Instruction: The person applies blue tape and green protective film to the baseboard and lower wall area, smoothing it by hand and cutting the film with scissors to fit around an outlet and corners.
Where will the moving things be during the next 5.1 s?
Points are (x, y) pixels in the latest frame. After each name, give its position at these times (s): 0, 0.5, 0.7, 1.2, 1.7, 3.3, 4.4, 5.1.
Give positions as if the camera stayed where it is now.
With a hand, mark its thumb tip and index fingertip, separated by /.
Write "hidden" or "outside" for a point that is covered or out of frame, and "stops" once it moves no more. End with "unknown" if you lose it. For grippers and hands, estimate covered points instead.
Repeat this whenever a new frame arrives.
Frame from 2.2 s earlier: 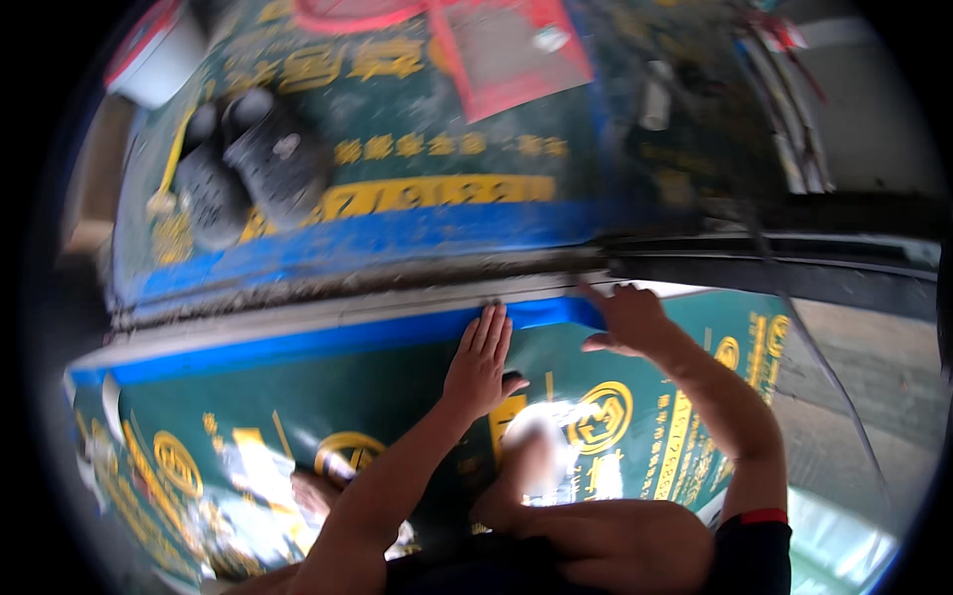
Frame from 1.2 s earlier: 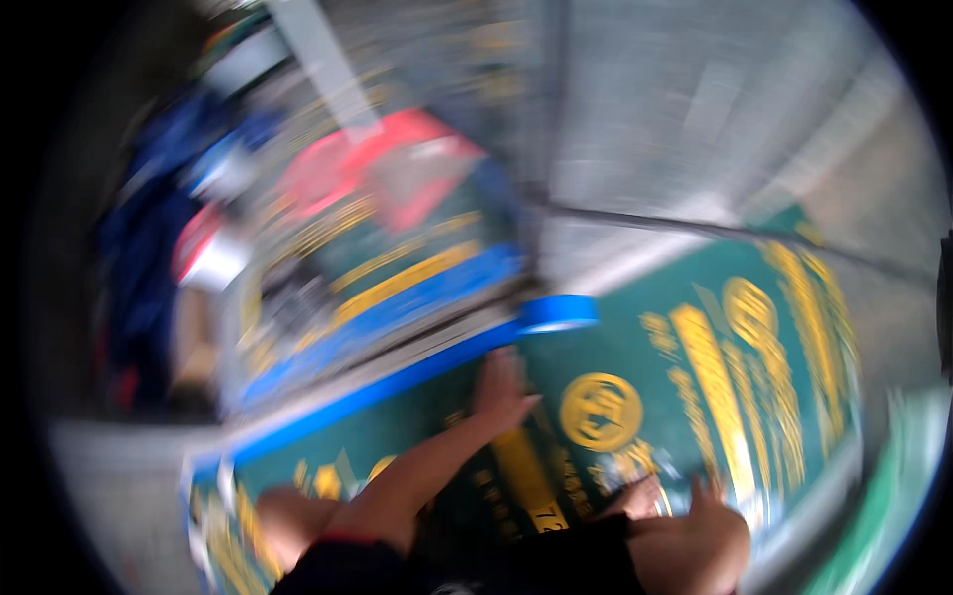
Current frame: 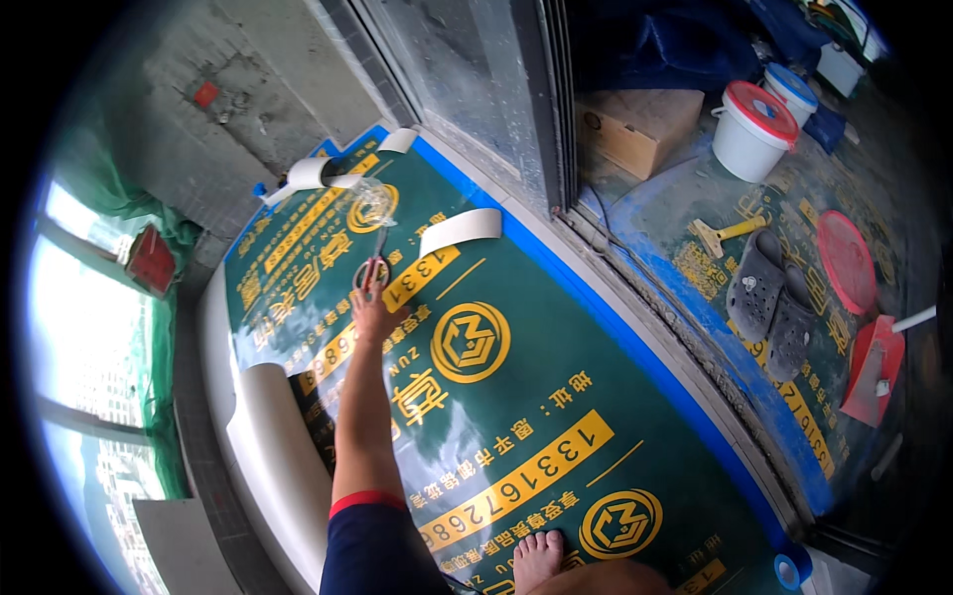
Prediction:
pink-handled scissors: (374, 265) (379, 328) (439, 401) outside hidden outside outside outside
large green protective film sheet: (491, 387) (491, 387) (491, 387) (491, 387) (491, 387) (491, 387) (491, 387) outside
left hand: (406, 313)/(379, 282) (404, 333)/(388, 314) (461, 372)/(453, 355) outside/(765, 584) outside outside outside outside
right hand: (557, 538)/(545, 536) (617, 545)/(607, 542) outside outside outside outside outside outside

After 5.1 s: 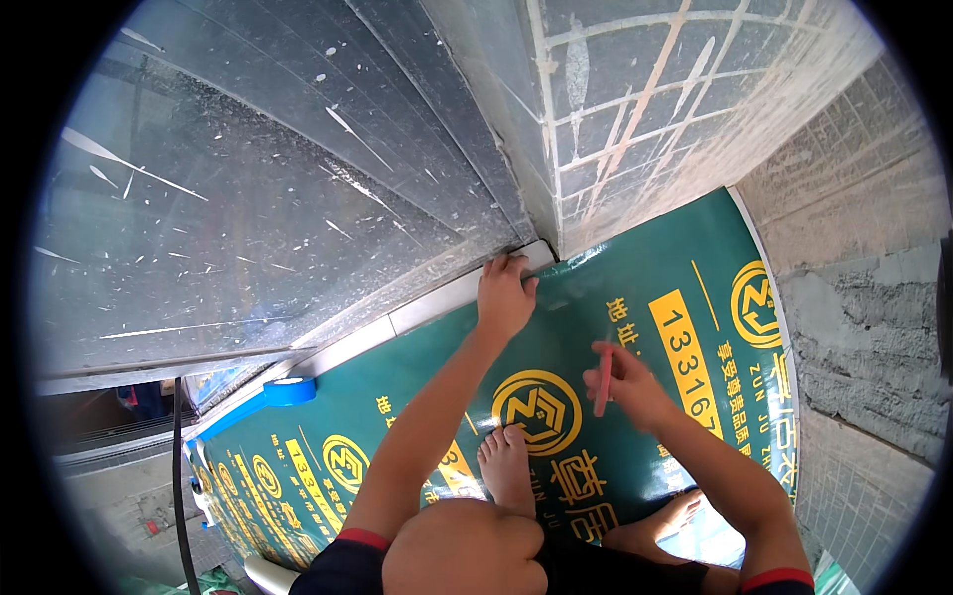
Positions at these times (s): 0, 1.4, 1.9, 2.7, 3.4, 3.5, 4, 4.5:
pink-handled scissors: (605, 372) (564, 397) (565, 395) (568, 393) (611, 415) (641, 433) (678, 462) (515, 389)
large green protective film sheet: (558, 372) (626, 402) (632, 405) (637, 398) (584, 383) (584, 380) (566, 372) (578, 386)
left hand: (534, 278)/(533, 265) (553, 368)/(555, 360) (554, 379)/(556, 367) (551, 378)/(551, 368) (525, 300)/(526, 293) (540, 312)/(541, 304) (557, 288)/(546, 289) (558, 289)/(554, 286)
right hand: (590, 372)/(594, 355) (544, 378)/(554, 413) (547, 378)/(561, 411) (543, 370)/(558, 407) (585, 401)/(599, 416) (615, 428)/(631, 426) (662, 455)/(656, 458) (517, 371)/(493, 388)

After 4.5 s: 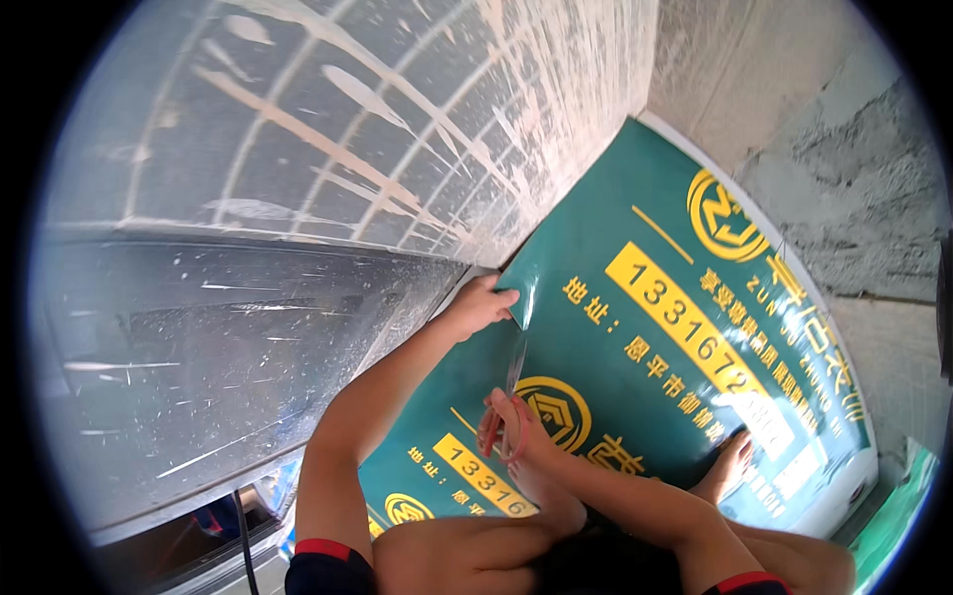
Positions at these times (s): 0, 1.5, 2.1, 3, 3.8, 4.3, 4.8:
pink-handled scissors: (506, 405) (493, 355) (499, 352) (547, 296) (643, 184) (651, 183) (649, 192)
large green protective film sheet: (610, 364) (621, 366) (623, 364) (629, 369) (625, 377) (628, 371) (531, 424)
narrow green film strip: hidden hidden hidden hidden (568, 218) (571, 220) (567, 291)
left hand: (519, 294)/(519, 291) (511, 290)/(511, 291) (513, 290)/(512, 293) (502, 283)/(509, 277) (487, 293)/(496, 285) (487, 294)/(497, 285) (463, 367)/(470, 358)
right hand: (499, 388)/(488, 410) (491, 330)/(480, 343) (496, 327)/(483, 346) (551, 270)/(526, 301) (644, 149)/(624, 186) (657, 145)/(634, 177) (639, 172)/(650, 193)

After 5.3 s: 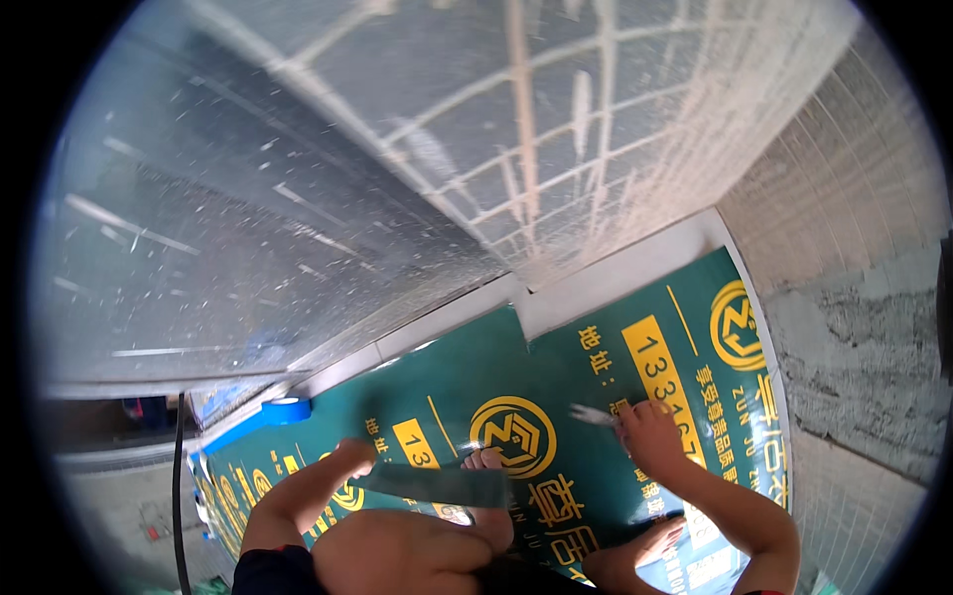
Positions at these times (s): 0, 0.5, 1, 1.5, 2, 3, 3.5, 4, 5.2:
pink-handled scissors: (608, 419) (606, 449) (606, 449) (606, 449) (606, 449) (606, 449) (606, 449) (606, 449) hidden
large green protective film sheet: (536, 409) (536, 409) (536, 409) (536, 409) (536, 409) (536, 409) (536, 409) (536, 409) (615, 446)
narrow green film strip: (435, 485) (413, 539) (390, 546) stops
left hand: (357, 474)/(359, 467) (379, 524)/(368, 512) (392, 400)/(352, 398) (515, 332)/(458, 315) (552, 332)/(528, 288) (609, 395)/(623, 342) (685, 332)/(694, 263) (684, 309)/(692, 239) (654, 468)/(665, 459)
right hand: (621, 432)/(625, 412) (548, 376)/(550, 326) (594, 358)/(611, 312) (560, 402)/(574, 356) (576, 359)/(582, 315) (697, 305)/(733, 266) (693, 282)/(708, 252) (738, 460)/(766, 445) (728, 452)/(732, 431)

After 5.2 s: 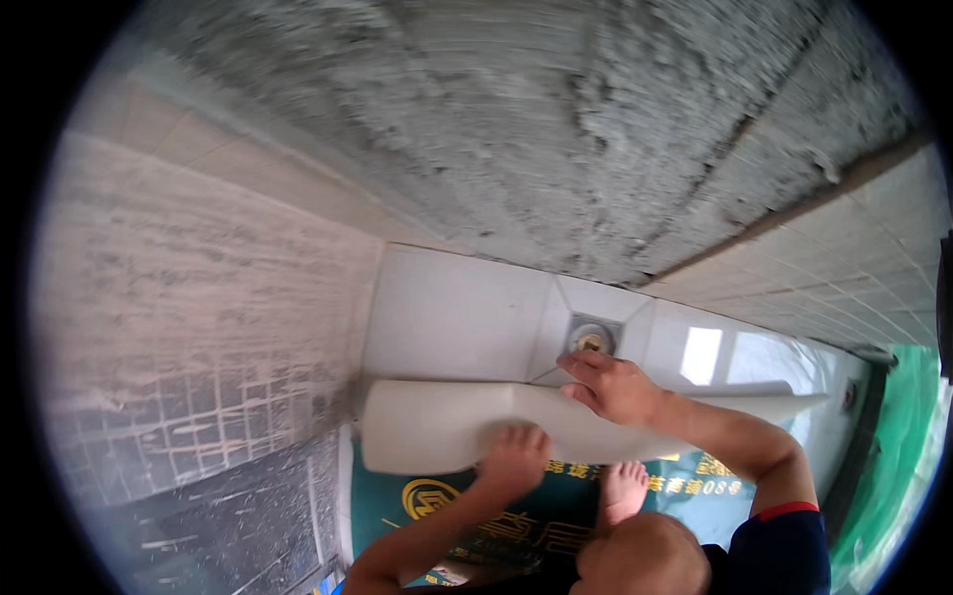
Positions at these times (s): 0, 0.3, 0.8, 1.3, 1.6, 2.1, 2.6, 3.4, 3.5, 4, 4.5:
large green protective film sheet: (529, 446) (497, 475) (521, 494) (535, 484) (573, 481) (586, 484) (500, 493) (515, 512) (509, 515) (501, 507) (440, 492)
left hand: (536, 452)/(539, 438) (566, 495)/(566, 482) (569, 528)/(570, 515) (548, 523)/(552, 510) (533, 521)/(535, 514) (533, 523)/(536, 512) (566, 537)/(569, 528) (614, 522)/(607, 521) (610, 521)/(602, 521) (608, 523)/(600, 522) (565, 405)/(561, 392)
right hand: (566, 396)/(562, 371) (419, 360)/(413, 323) (468, 312)/(482, 270) (660, 358)/(687, 319) (776, 365)/(806, 353) (831, 393)/(845, 410) (575, 429)/(558, 391) (433, 454)/(401, 444) (415, 462)/(390, 454) (458, 329)/(448, 288) (626, 333)/(621, 288)

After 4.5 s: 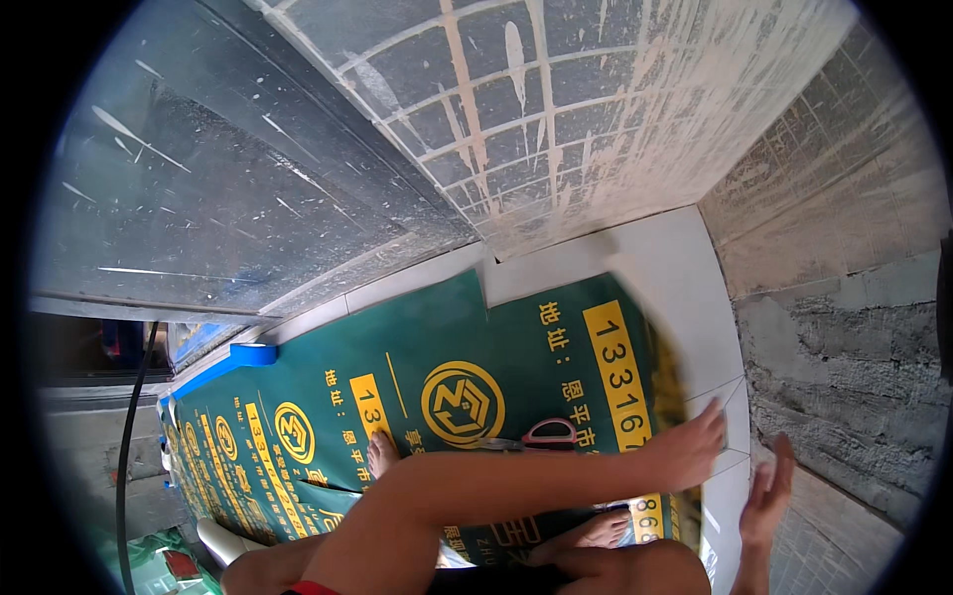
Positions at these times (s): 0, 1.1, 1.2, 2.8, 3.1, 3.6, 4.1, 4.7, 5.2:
blue tape roll: (253, 354) (253, 354) (253, 354) (253, 354) (253, 354) (253, 354) (245, 354) (330, 308) (386, 290)
large green protective film sheet: (476, 394) (335, 398) stops
left hand: (687, 463)/(690, 451) (523, 321)/(500, 271) (515, 307)/(495, 258) (335, 322)/(302, 339) (331, 322)/(301, 335) (309, 381)/(281, 364) (290, 376)/(276, 356) (287, 375)/(257, 351) (289, 371)/(259, 344)
right hand: (764, 469)/(782, 442) (641, 436)/(637, 420) (649, 444)/(646, 428) (528, 428)/(505, 405) (488, 448)/(466, 427) (410, 418)/(387, 398) (267, 366)/(250, 335) (349, 329)/(329, 310) (413, 301)/(396, 287)

